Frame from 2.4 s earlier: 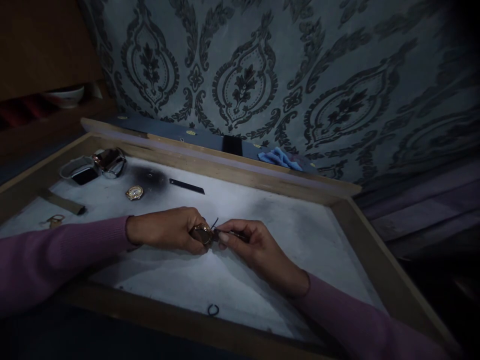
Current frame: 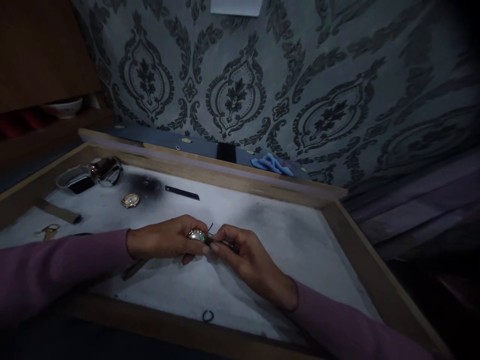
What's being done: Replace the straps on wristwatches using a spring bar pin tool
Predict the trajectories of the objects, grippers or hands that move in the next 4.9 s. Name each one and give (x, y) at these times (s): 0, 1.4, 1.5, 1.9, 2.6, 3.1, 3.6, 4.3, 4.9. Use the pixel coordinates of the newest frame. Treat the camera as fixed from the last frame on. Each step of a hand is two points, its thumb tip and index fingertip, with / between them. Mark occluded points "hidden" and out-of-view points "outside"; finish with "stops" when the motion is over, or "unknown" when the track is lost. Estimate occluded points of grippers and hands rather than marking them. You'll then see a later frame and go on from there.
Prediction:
thin metal spring bar tool: (227, 245) (225, 244) (226, 244) (226, 241) (227, 240) (227, 242) (229, 246) (229, 245) (226, 228)
left hand: (215, 253)/(206, 255) (211, 251)/(206, 256) (211, 255)/(203, 256) (205, 259)/(197, 253) (203, 257)/(198, 253) (204, 259)/(197, 253) (213, 255)/(202, 257) (214, 250)/(209, 254) (211, 246)/(203, 252)
right hand: (208, 244)/(212, 252) (210, 240)/(206, 246) (209, 242)/(207, 246) (208, 239)/(210, 245) (208, 239)/(211, 244) (209, 241)/(209, 248) (210, 244)/(206, 253) (211, 241)/(209, 248) (220, 226)/(218, 243)

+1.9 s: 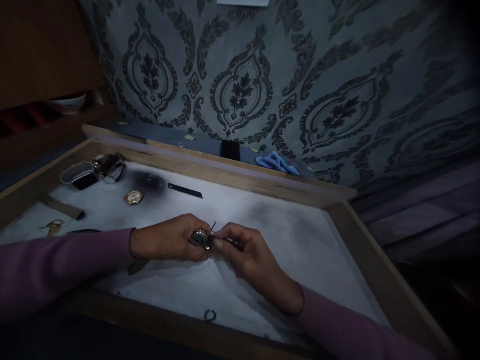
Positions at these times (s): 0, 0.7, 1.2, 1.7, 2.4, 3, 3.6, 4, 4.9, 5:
thin metal spring bar tool: (230, 241) (231, 240) (231, 242) (233, 246) (233, 245) (230, 228) (232, 227) (225, 234) stops
left hand: (208, 259)/(200, 252) (206, 257)/(200, 252) (207, 259)/(200, 253) (216, 255)/(205, 257) (218, 250)/(212, 254) (215, 246)/(206, 251) stops
right hand: (211, 238)/(214, 245) (211, 239)/(214, 244) (212, 240)/(212, 247) (213, 243)/(210, 253) (215, 240)/(212, 248) (224, 226)/(221, 243) (231, 224)/(224, 234) (227, 231)/(218, 243) (226, 234)/(214, 241) (226, 235)/(214, 241)

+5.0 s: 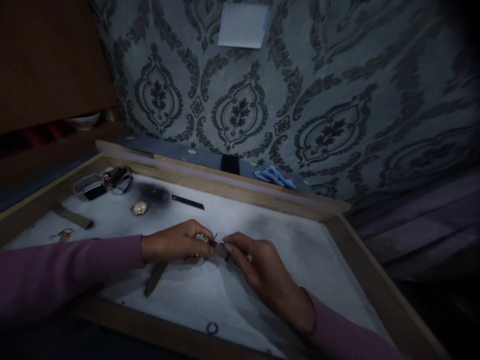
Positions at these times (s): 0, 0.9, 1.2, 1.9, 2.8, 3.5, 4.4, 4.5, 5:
right hand: (227, 245)/(216, 251) (227, 246)/(215, 251) (227, 246)/(214, 253) (226, 247)/(217, 256) (226, 246)/(220, 262) (227, 249)/(223, 269) (226, 246)/(216, 256) stops

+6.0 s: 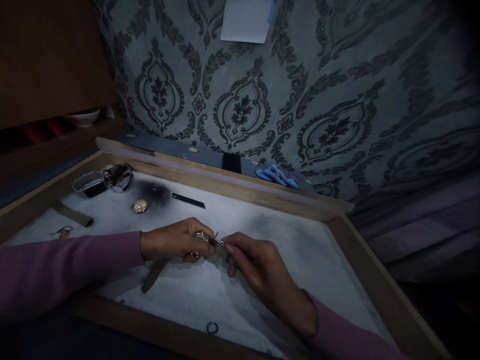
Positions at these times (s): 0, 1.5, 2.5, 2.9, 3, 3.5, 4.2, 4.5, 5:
right hand: (227, 245)/(216, 254) (225, 243)/(217, 256) (223, 245)/(216, 257) (217, 241)/(216, 255) (217, 240)/(216, 254) (217, 240)/(213, 249) (218, 243)/(215, 255) (219, 246)/(215, 258) (218, 248)/(213, 262)

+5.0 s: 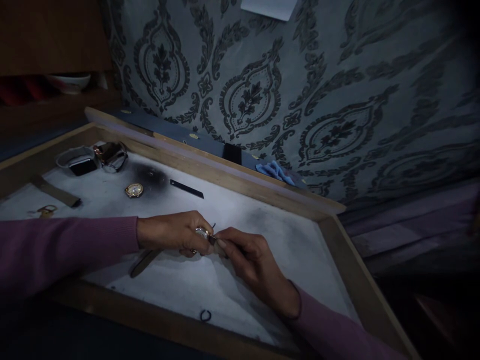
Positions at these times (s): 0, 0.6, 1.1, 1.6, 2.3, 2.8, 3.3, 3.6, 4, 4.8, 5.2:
short brown watch strap half: (217, 247) (218, 248) (218, 248) (222, 252) (222, 246) (217, 243) (216, 244) (215, 243) (214, 242) (217, 236) (219, 233)
thin metal spring bar tool: (228, 241) (230, 243) (229, 243) (230, 243) (228, 237) (235, 240) (236, 239) (236, 240) (234, 238) (237, 235) (238, 231)
left hand: (214, 255)/(207, 254) (214, 256)/(208, 256) (217, 256)/(213, 257) (218, 256)/(211, 258) (217, 253)/(209, 254) (216, 261)/(203, 254) (211, 263)/(203, 255) (212, 262)/(204, 253) (214, 263)/(208, 254) (218, 256)/(206, 247) (218, 254)/(206, 244)
right hand: (219, 239)/(212, 253) (216, 240)/(212, 256) (219, 241)/(211, 254) (220, 241)/(208, 252) (224, 235)/(220, 247) (217, 238)/(222, 254) (216, 242)/(224, 254) (218, 238)/(222, 252) (216, 236)/(220, 250) (218, 235)/(212, 235) (221, 230)/(212, 228)

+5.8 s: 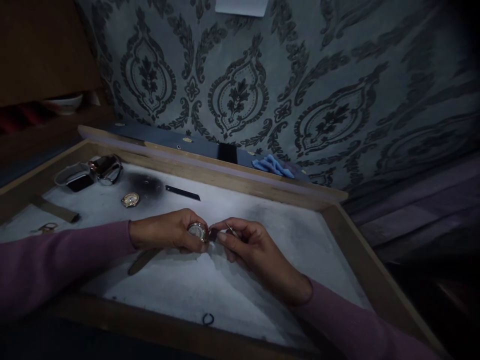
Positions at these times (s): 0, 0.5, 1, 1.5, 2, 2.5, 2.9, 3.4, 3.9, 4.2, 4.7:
left hand: (212, 253)/(200, 249) (205, 245)/(197, 244) (209, 242)/(199, 242) (207, 245)/(195, 243) (206, 246)/(198, 248) (207, 246)/(200, 249) (207, 246)/(199, 250) (206, 247)/(200, 250) (208, 246)/(200, 249) (209, 246)/(200, 249) (214, 245)/(203, 248)

